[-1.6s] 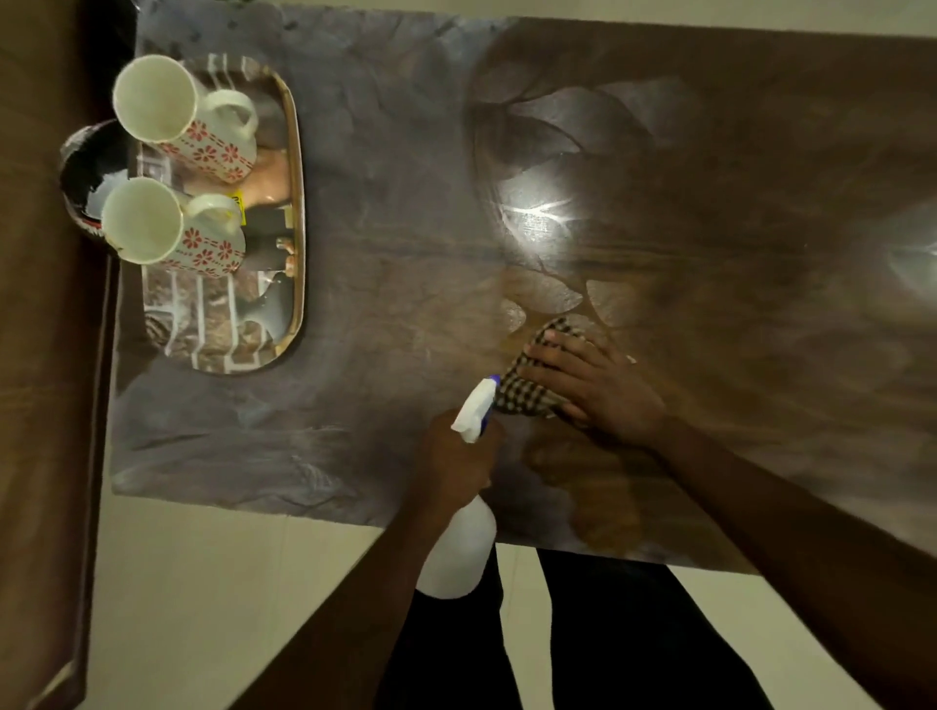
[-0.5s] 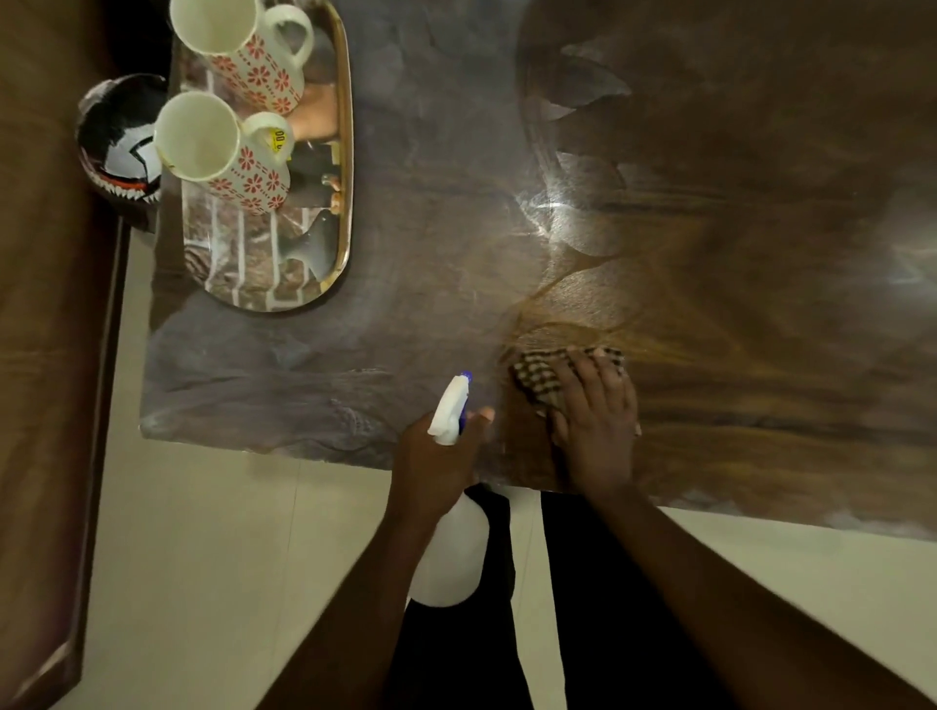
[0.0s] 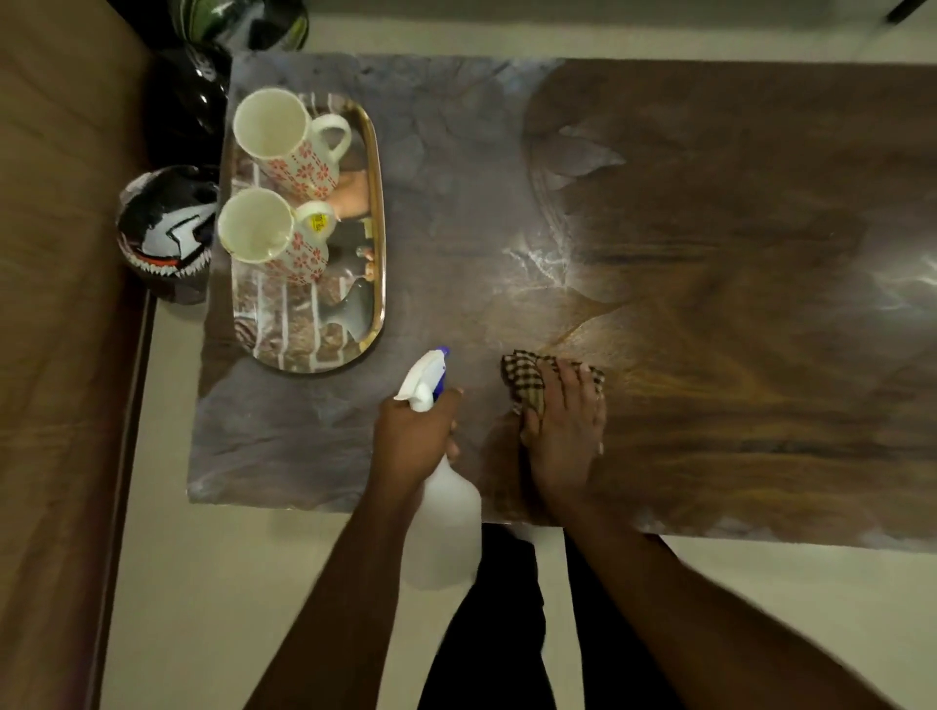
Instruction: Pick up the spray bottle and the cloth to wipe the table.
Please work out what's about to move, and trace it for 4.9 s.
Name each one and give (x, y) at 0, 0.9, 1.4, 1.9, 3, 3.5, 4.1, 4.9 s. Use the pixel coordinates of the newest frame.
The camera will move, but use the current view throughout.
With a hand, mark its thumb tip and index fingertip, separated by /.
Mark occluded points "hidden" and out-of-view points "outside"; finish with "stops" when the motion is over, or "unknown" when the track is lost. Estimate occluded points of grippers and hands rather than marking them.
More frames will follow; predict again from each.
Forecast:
white spray bottle with blue nozzle: (442, 498) (436, 358) (451, 286) (435, 213) (405, 206) (416, 262) (400, 379) (344, 501)
checkered cloth: (543, 384) (526, 271) (499, 174) (492, 96) (443, 95) (463, 171) (469, 226) (438, 380)
left hand: (458, 390)/(441, 362) (475, 259)/(475, 260) (482, 178)/(478, 174) (472, 101)/(469, 112) (422, 90)/(420, 113) (446, 144)/(432, 168) (425, 274)/(412, 291) (368, 386)/(361, 413)
right hand: (528, 411)/(541, 369) (532, 294)/(528, 251) (507, 193)/(503, 161) (495, 119)/(498, 82) (434, 142)/(423, 113) (449, 218)/(439, 185) (473, 240)/(475, 201) (444, 396)/(429, 359)

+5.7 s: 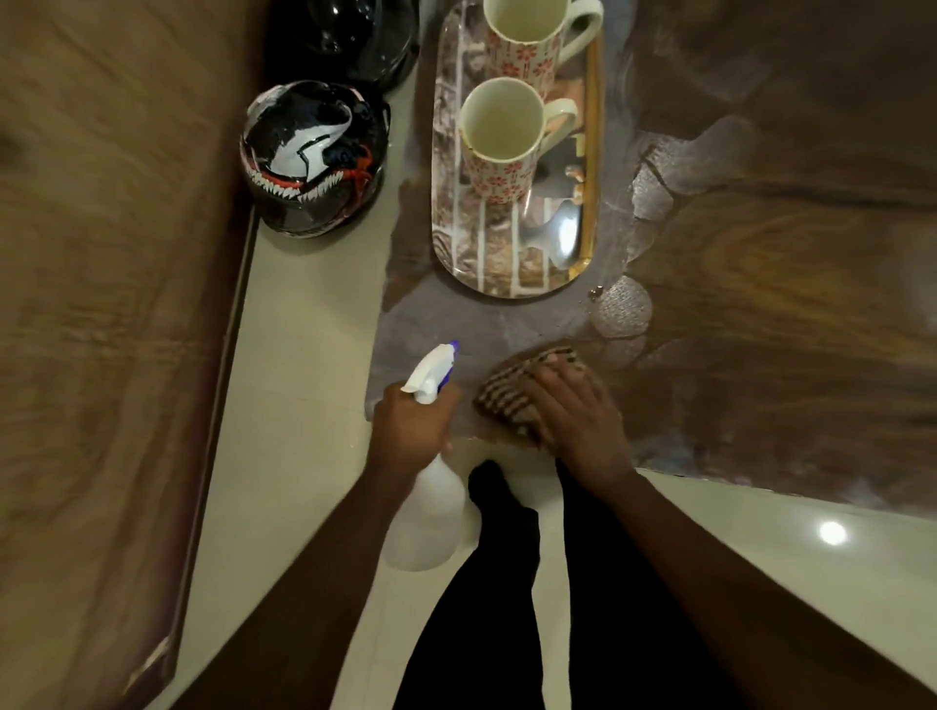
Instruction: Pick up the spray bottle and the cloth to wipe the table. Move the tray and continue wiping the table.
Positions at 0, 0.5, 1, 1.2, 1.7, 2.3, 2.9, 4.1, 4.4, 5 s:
white spray bottle with blue nozzle: (429, 490) (394, 465) (384, 410) (407, 368) (421, 337) (414, 343) stops
checkered cloth: (523, 389) (484, 349) (516, 353) (601, 349) (503, 359) (523, 368) (540, 366) stops
patterned serving tray: (517, 143) (517, 143) (517, 143) (517, 143) (517, 143) (517, 143) (510, 160) (732, 224) (853, 257) (891, 279)
cream mug with red flowers: (526, 29) (526, 29) (526, 29) (526, 29) (526, 29) (526, 29) (526, 29) (812, 90) outside outside
cream mug with red flowers: (502, 136) (502, 136) (502, 136) (502, 136) (502, 136) (502, 136) (502, 136) (764, 209) (911, 243) (936, 261)
left hand: (454, 389)/(455, 399) (431, 354)/(425, 370) (388, 324)/(367, 335) (415, 305)/(369, 289) (443, 307)/(403, 276) (407, 403)/(377, 301) (453, 171)/(440, 167) (694, 222)/(694, 203) (836, 247)/(847, 216) (835, 230)/(834, 213)
right hand: (533, 417)/(524, 375) (487, 373)/(490, 330) (526, 379)/(517, 332) (604, 374)/(608, 327) (508, 389)/(501, 345) (545, 367)/(547, 329) (592, 172)/(596, 167) (845, 224)/(870, 226) outside outside

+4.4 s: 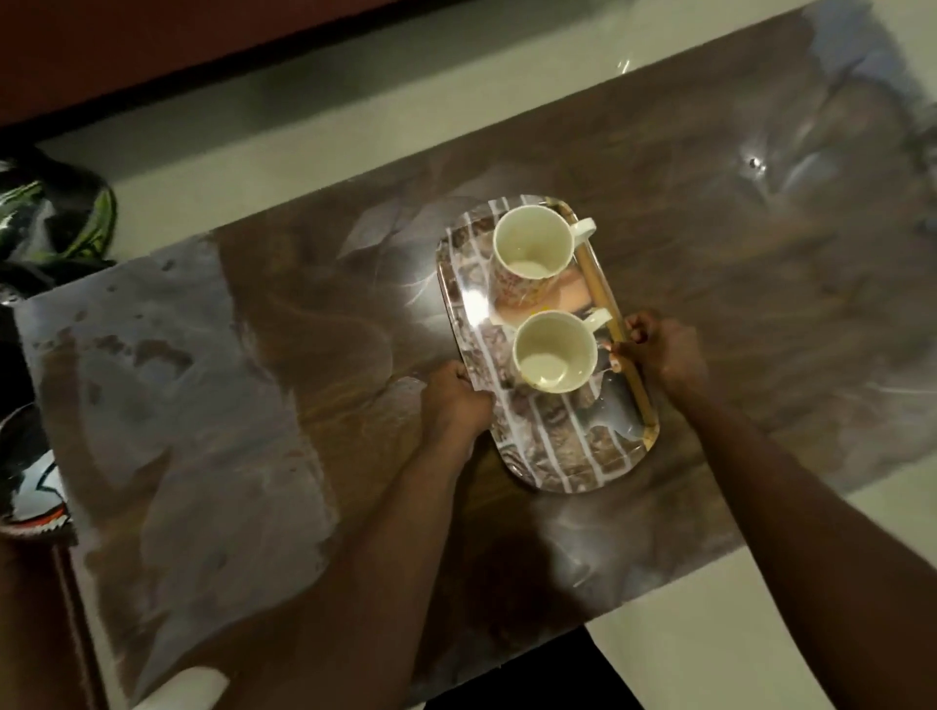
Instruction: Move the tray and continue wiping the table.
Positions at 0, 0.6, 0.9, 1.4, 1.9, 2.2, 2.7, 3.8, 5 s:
white spray bottle with blue nozzle: (183, 691) (183, 691) (183, 691) (183, 691) outside (193, 699) outside (143, 557) (73, 490)
checkered cloth: (295, 676) (295, 676) (295, 676) (274, 683) (288, 662) (294, 655) (302, 588) (216, 517) (227, 280)
patterned serving tray: (548, 345) (592, 338) stops
cream mug with red flowers: (531, 252) (566, 257) (566, 257) (566, 257) (566, 257) (566, 257) (566, 257) (566, 257) hidden
cream mug with red flowers: (553, 353) (585, 345) stops
left hand: (496, 395)/(488, 368) (460, 419)/(457, 397) (306, 592)/(322, 562) outside outside outside (131, 658)/(99, 625) (92, 455)/(117, 457) (28, 382)/(33, 404)
right hand: (609, 345)/(619, 343) (603, 353)/(606, 348) (256, 567)/(256, 560) outside/(261, 657) (305, 702)/(256, 663) (332, 698)/(254, 668) (334, 625)/(273, 587) (214, 553)/(196, 514) (200, 300)/(228, 270)

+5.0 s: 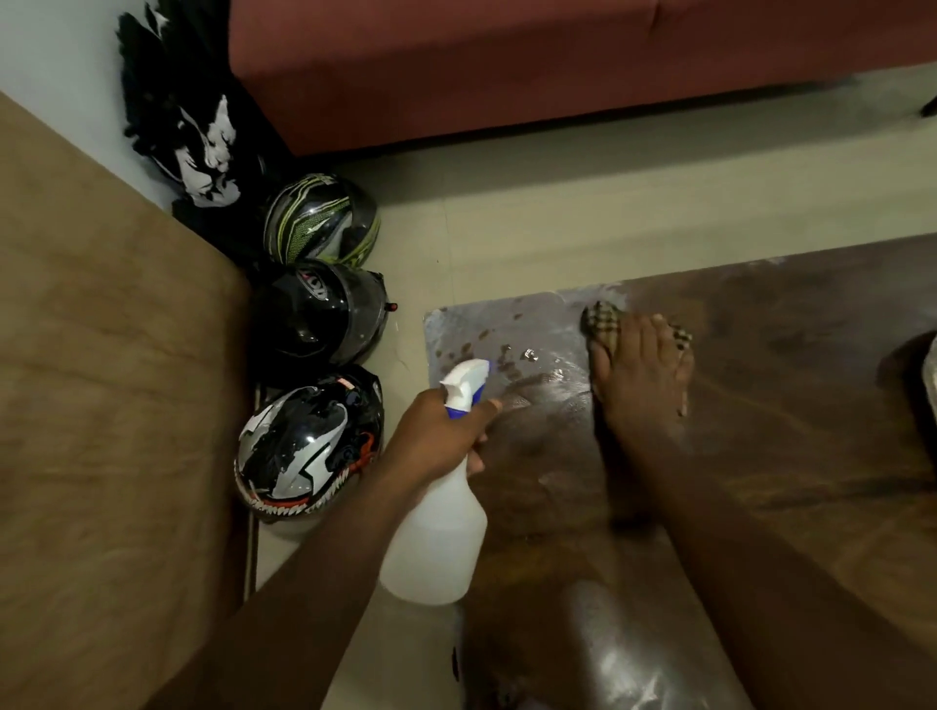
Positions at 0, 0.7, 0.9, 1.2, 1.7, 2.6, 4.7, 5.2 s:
white spray bottle with blue nozzle: (441, 509) (417, 519) (436, 497) (464, 510) (535, 550) outside outside outside
checkered cloth: (627, 332) (450, 354) (575, 346) (532, 424) (592, 522) outside outside outside
left hand: (494, 399)/(486, 421) (440, 394)/(435, 417) (470, 375)/(468, 395) (501, 383)/(494, 379) (562, 437)/(585, 442) outside outside outside
right hand: (601, 346)/(629, 322) (422, 399)/(413, 376) (567, 358)/(562, 330) (510, 462)/(504, 421) (570, 566)/(577, 514) outside outside outside

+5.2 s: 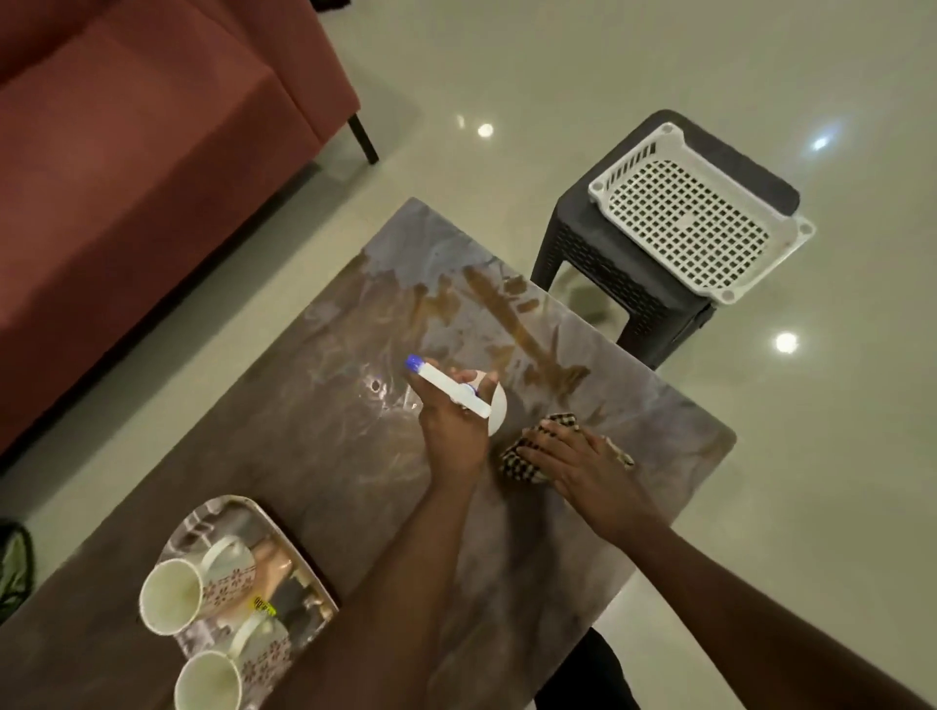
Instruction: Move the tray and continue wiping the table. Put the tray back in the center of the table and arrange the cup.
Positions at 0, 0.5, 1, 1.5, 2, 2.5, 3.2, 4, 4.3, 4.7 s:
checkered cloth: (553, 447) (578, 453) stops
patterned serving tray: (252, 603) (252, 603) (252, 603) (252, 603) (273, 612) (251, 618) (244, 592) (261, 630) (260, 629) (249, 639)
cream mug with red flowers: (193, 589) (193, 589) (193, 589) (193, 589) (198, 580) (163, 642) (161, 630) (200, 682) (202, 682) outside
cream mug with red flowers: (228, 673) (228, 673) (228, 673) (228, 673) (270, 648) (264, 633) (260, 594) (286, 619) (286, 618) (214, 680)
left hand: (494, 377)/(433, 367) (488, 392)/(404, 351) (232, 597)/(233, 586) outside/(163, 707) (214, 672)/(207, 692) (207, 709)/outside outside outside outside outside
right hand: (557, 478)/(526, 449) (502, 486)/(495, 458) (342, 596)/(343, 590) (284, 612)/(296, 594) (318, 582)/(305, 584) (282, 547)/(282, 539) (356, 546)/(353, 509) (351, 543)/(343, 508) (359, 539)/(348, 507) (199, 675)/(195, 616)

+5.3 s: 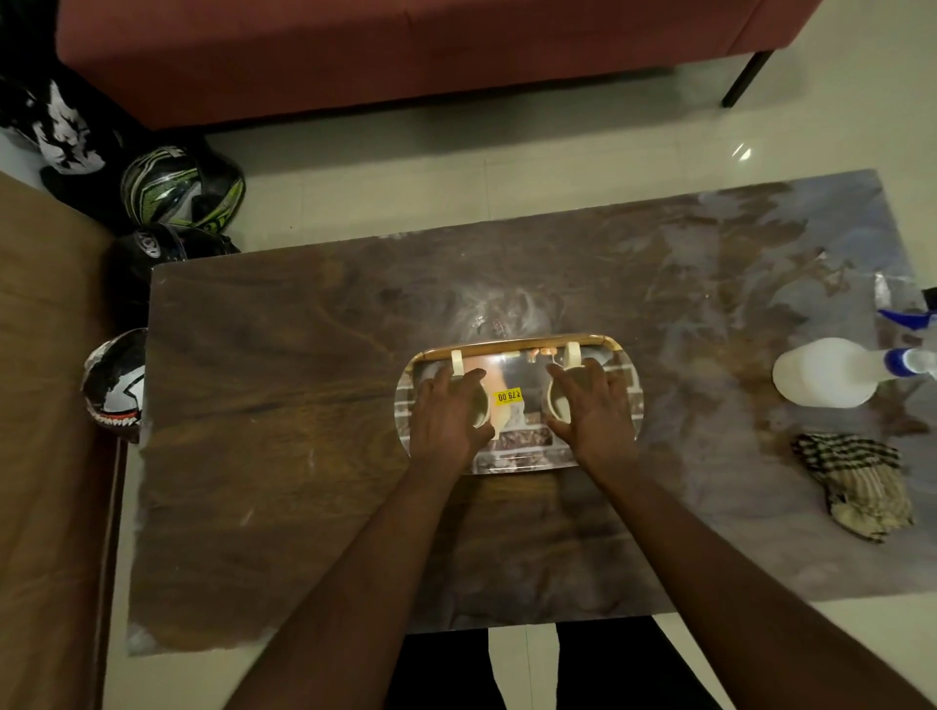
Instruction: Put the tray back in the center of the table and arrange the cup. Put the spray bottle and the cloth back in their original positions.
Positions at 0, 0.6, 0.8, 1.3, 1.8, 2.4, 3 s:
white spray bottle with blue nozzle: (849, 370) (849, 370) (849, 370) (849, 370) (846, 369) outside outside
checkered cloth: (857, 482) (857, 482) (857, 482) (857, 482) (844, 468) outside outside
cream mug with red flowers: (460, 400) (459, 398) (439, 407) (439, 407) (439, 407) hidden hidden
left hand: (491, 431)/(479, 370) (507, 407)/(466, 353) (556, 370)/(527, 328) (883, 385)/(855, 306) (887, 384)/(874, 311) outside outside
right hand: (552, 420)/(553, 365) (538, 409)/(559, 363) (581, 389)/(596, 351) (822, 439)/(834, 422) (833, 488)/(823, 448) outside outside

